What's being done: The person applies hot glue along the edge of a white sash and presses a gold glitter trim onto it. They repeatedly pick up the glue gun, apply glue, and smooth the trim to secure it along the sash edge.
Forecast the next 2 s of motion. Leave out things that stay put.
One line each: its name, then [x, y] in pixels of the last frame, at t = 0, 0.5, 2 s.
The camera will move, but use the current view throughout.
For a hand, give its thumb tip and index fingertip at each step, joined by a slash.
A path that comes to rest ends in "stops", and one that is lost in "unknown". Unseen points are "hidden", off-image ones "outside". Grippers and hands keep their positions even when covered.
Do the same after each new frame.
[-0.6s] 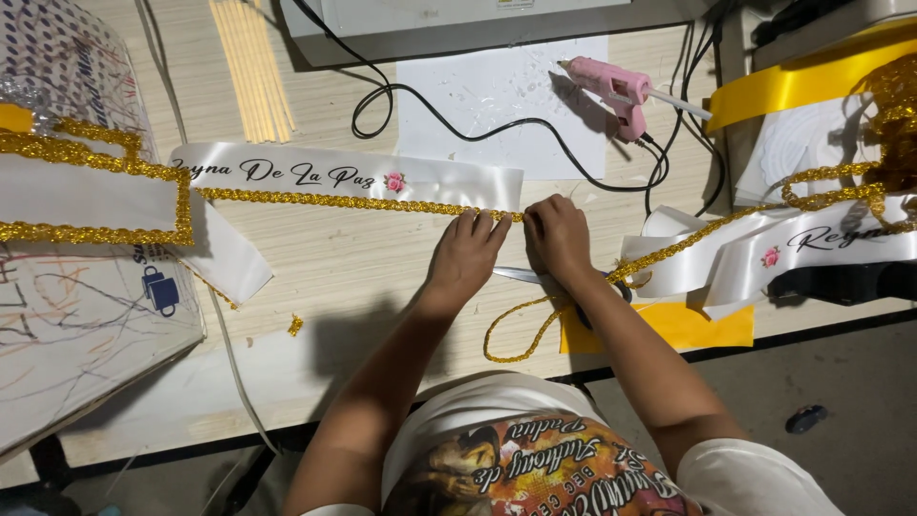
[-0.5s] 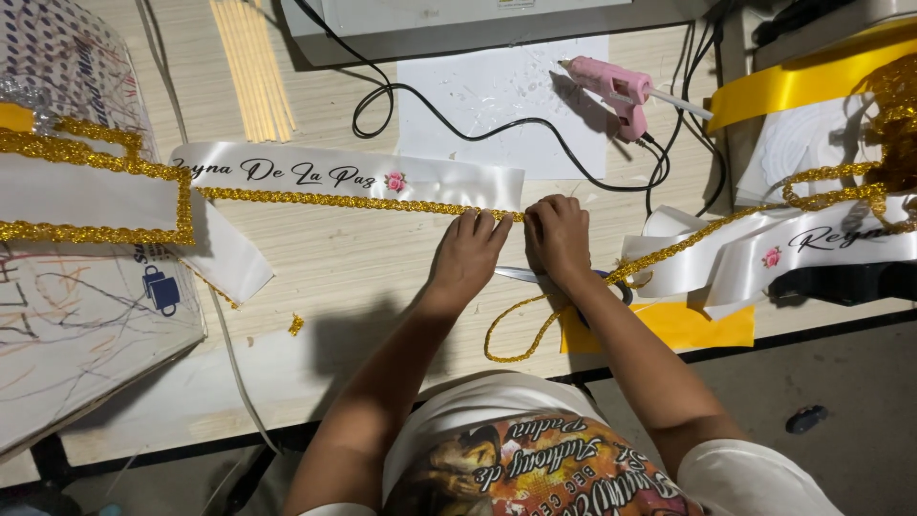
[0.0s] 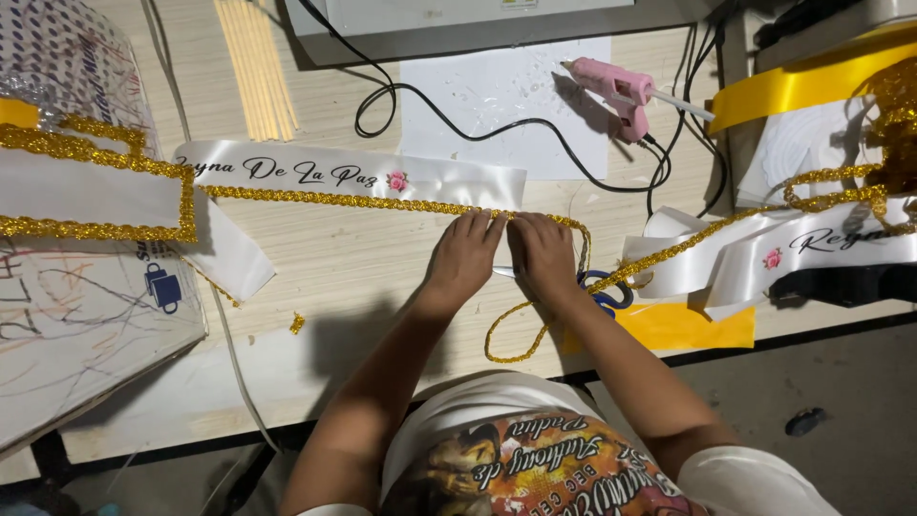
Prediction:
left hand: [488, 242]/[502, 212] [486, 241]/[496, 210] [441, 193]/[448, 186]
right hand: [518, 241]/[516, 217] [513, 241]/[510, 213] [580, 194]/[571, 201]

